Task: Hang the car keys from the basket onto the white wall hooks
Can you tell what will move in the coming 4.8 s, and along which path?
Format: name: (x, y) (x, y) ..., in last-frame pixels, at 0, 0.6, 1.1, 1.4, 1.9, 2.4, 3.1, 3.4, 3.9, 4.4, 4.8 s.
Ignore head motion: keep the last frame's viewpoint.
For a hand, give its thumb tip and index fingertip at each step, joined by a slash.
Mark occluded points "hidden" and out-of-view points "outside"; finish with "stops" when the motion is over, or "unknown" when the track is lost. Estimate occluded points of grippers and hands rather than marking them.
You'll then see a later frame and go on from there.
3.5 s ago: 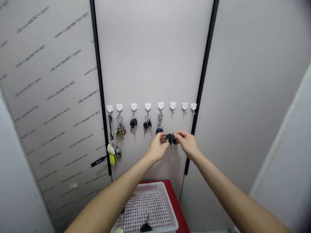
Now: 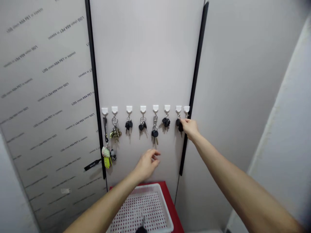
keys with gold charm: (116, 132) (116, 132) (116, 132) (116, 132) (116, 132) (116, 132) (116, 132) (116, 132) (116, 132) (123, 120) (111, 122)
keys with metal clip: (155, 133) (155, 133) (155, 133) (155, 133) (155, 133) (155, 133) (155, 133) (155, 133) (155, 133) (154, 121) (142, 133)
black car key: (141, 229) (140, 226) (146, 226) (142, 228) (151, 191) (191, 118) (187, 121) stops
left hand: (157, 162)/(160, 157) (133, 221)/(136, 224) (133, 225)/(137, 227) (137, 230)/(141, 229) (141, 215)/(145, 210) (148, 186)/(149, 185) (131, 171)/(132, 162) (128, 137)/(115, 115) (117, 135)/(111, 123) (116, 115)/(118, 112) (111, 113)/(111, 116)

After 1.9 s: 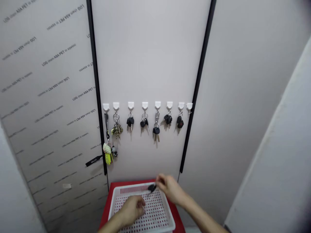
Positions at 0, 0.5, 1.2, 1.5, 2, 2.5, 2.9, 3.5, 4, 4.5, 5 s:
keys with gold charm: (117, 129) (117, 129) (117, 129) (117, 129) (117, 129) (124, 117) (112, 119) (115, 109) (116, 137) hidden hidden
black keys with long silver blade: (130, 122) (130, 122) (130, 122) (130, 122) (130, 122) (130, 122) (130, 122) (130, 122) (130, 122) (130, 122) (138, 115)
small black keys on ring: (144, 123) (144, 123) (144, 123) (144, 123) (144, 123) (144, 123) (144, 123) (148, 103) (146, 158) hidden hidden
keys with metal clip: (156, 129) (156, 129) (156, 129) (156, 129) (156, 129) (156, 118) (144, 130) (150, 110) (140, 154) hidden hidden
large bunch of black keys: (168, 119) (168, 119) (168, 119) (168, 119) (168, 119) (168, 119) (168, 119) (168, 119) (168, 119) (168, 119) (172, 114)
black car key: (152, 188) (194, 115) (189, 118) stops
left hand: (142, 211)/(146, 206) (149, 183)/(151, 182) (132, 168)/(133, 158) (130, 133)/(117, 110) (118, 131)/(112, 120) (117, 111)/(119, 108) (113, 110)/(113, 113) (116, 106)/(115, 110) (121, 127)/(121, 132) (139, 163)/(138, 156) (135, 115)/(134, 121)
right hand: (159, 183)/(156, 187) (194, 112)/(193, 114) (164, 147)/(161, 136) (141, 133)/(153, 110) (155, 129)/(159, 121) (158, 111)/(157, 112) (145, 122)/(145, 123) (148, 99)/(146, 102) (147, 150)/(138, 150) (151, 192)/(145, 187) (170, 113)/(173, 109)

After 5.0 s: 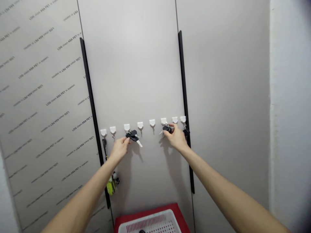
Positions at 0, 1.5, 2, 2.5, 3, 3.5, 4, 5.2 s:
yellow-green charm keychain with black strap: (112, 183) (112, 183) (112, 183) (108, 166) (122, 205) (132, 227) (138, 228) (138, 228)
black keys with red-marked fob: hidden (177, 135) (174, 116) (162, 230) outside hidden hidden hidden
black car key: (186, 132) (186, 132) (177, 117) hidden hidden hidden hidden hidden
right hand: (164, 131)/(167, 125) (176, 137)/(179, 133) (174, 120)/(173, 123) outside outside outside (151, 184)/(152, 203) outside

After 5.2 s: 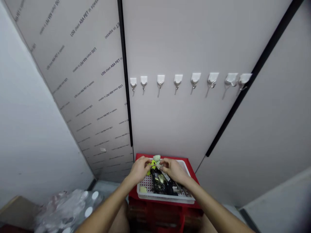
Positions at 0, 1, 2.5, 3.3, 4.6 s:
yellow-green charm keychain with black strap: (155, 164) (156, 163) (133, 129) (132, 128) (135, 124)
keys with gold charm: (159, 181) (159, 181) (159, 181) (159, 181) (157, 174)
left hand: (150, 166)/(152, 165) (157, 156)/(159, 158) (135, 106)/(137, 109) (132, 105)/(134, 111) (155, 170)/(157, 168)
right hand: (162, 168)/(160, 167) (156, 146)/(159, 153) (135, 93)/(131, 98) (133, 96)/(128, 100) (164, 170)/(162, 172)

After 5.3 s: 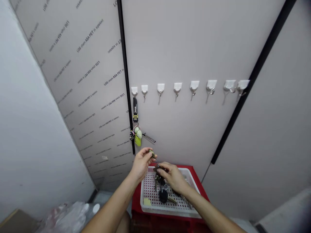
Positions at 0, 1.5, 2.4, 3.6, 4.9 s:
keys with gold charm: (158, 173) (144, 113) stops
small black keys on ring: hidden (157, 180) (160, 176) (159, 103) (159, 107)
left hand: (154, 153)/(152, 150) (147, 139)/(149, 133) (155, 178)/(159, 172) (158, 105)/(160, 100) (156, 193)/(162, 192)
right hand: (158, 170)/(154, 171) (159, 131)/(155, 130) (166, 181)/(160, 173) (160, 96)/(160, 99) (170, 190)/(166, 189)

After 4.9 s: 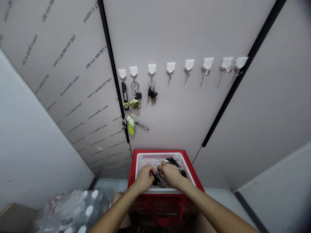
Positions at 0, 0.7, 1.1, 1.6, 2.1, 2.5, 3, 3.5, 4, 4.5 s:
keys with metal clip: (156, 177) (165, 127) (169, 92) (168, 102) stops
large bunch of black keys: hidden hidden hidden hidden (166, 173) (165, 164) (173, 128) (186, 84) (185, 89) (185, 89)
left hand: (150, 177)/(156, 175) (167, 121)/(169, 124) (168, 91)/(172, 94) (163, 136)/(163, 131) (163, 171)/(163, 165) (162, 159)/(166, 157) (172, 126)/(172, 121) (186, 90)/(187, 78) (173, 140)/(175, 129) (161, 170)/(165, 164)
right hand: (163, 174)/(160, 173) (168, 110)/(168, 112) (172, 71)/(171, 73) (176, 131)/(172, 132) (169, 172)/(164, 166) (168, 160)/(167, 161) (177, 119)/(178, 120) (191, 75)/(191, 75) (188, 126)/(184, 124) (171, 169)/(168, 165)

